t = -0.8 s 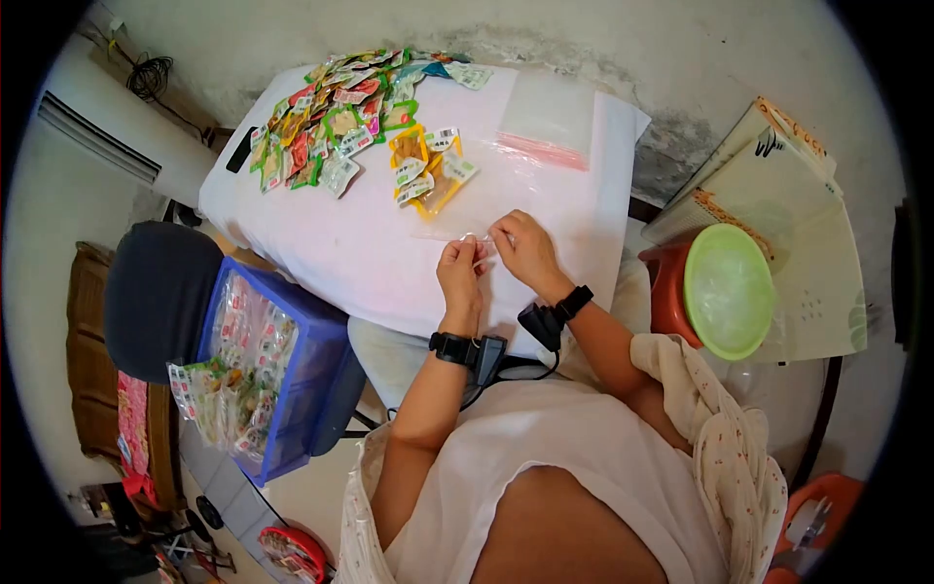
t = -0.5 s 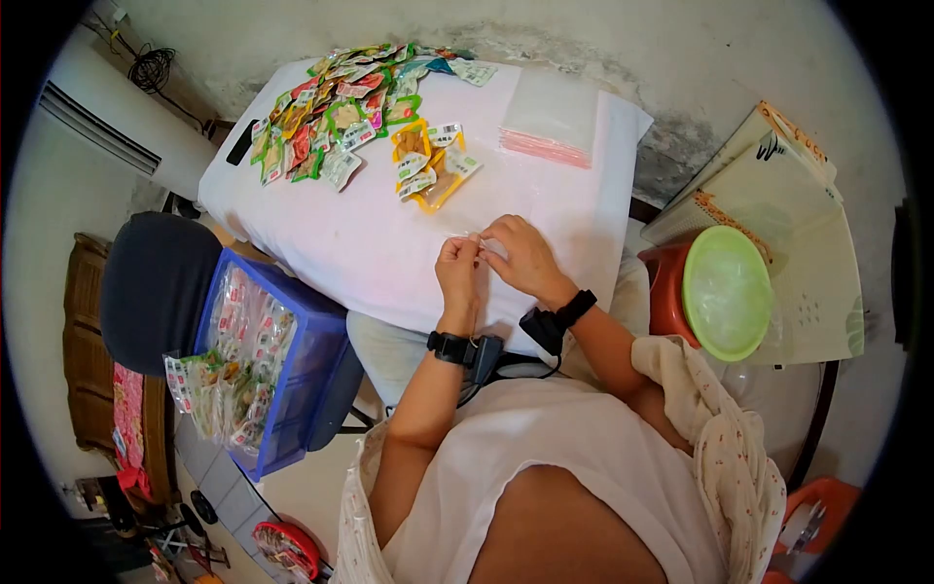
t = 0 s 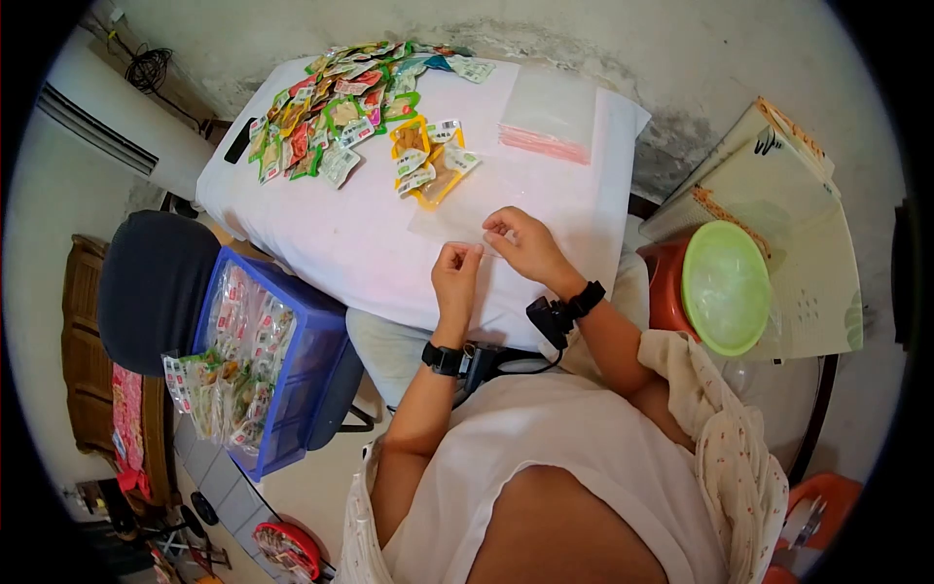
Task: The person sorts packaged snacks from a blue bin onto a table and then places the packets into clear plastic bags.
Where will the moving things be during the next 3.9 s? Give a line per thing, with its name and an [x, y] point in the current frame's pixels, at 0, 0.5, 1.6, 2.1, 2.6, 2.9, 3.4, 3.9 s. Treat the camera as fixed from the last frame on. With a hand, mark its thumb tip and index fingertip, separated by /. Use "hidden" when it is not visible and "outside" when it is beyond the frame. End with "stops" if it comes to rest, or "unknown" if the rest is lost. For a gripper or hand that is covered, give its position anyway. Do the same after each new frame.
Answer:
clear plastic zip bag: [445, 226] [437, 228] [370, 197] [354, 220] [372, 202] [383, 205] [396, 216] [419, 214]
yellow snack packet: [410, 143] [410, 143] [410, 143] [410, 143] [410, 122] [405, 120] [426, 121] [495, 256]
left hand: [477, 241]/[474, 247] [460, 249]/[462, 254] [320, 221]/[312, 190] [357, 263]/[348, 245] [379, 252]/[372, 232] [394, 259]/[386, 235] [400, 262]/[395, 238] [433, 268]/[429, 245]
right hand: [490, 229]/[493, 226] [482, 248]/[481, 242] [417, 154]/[417, 145] [437, 208]/[414, 174] [435, 161]/[430, 141] [418, 152]/[412, 121] [448, 119]/[449, 114] [522, 250]/[513, 236]

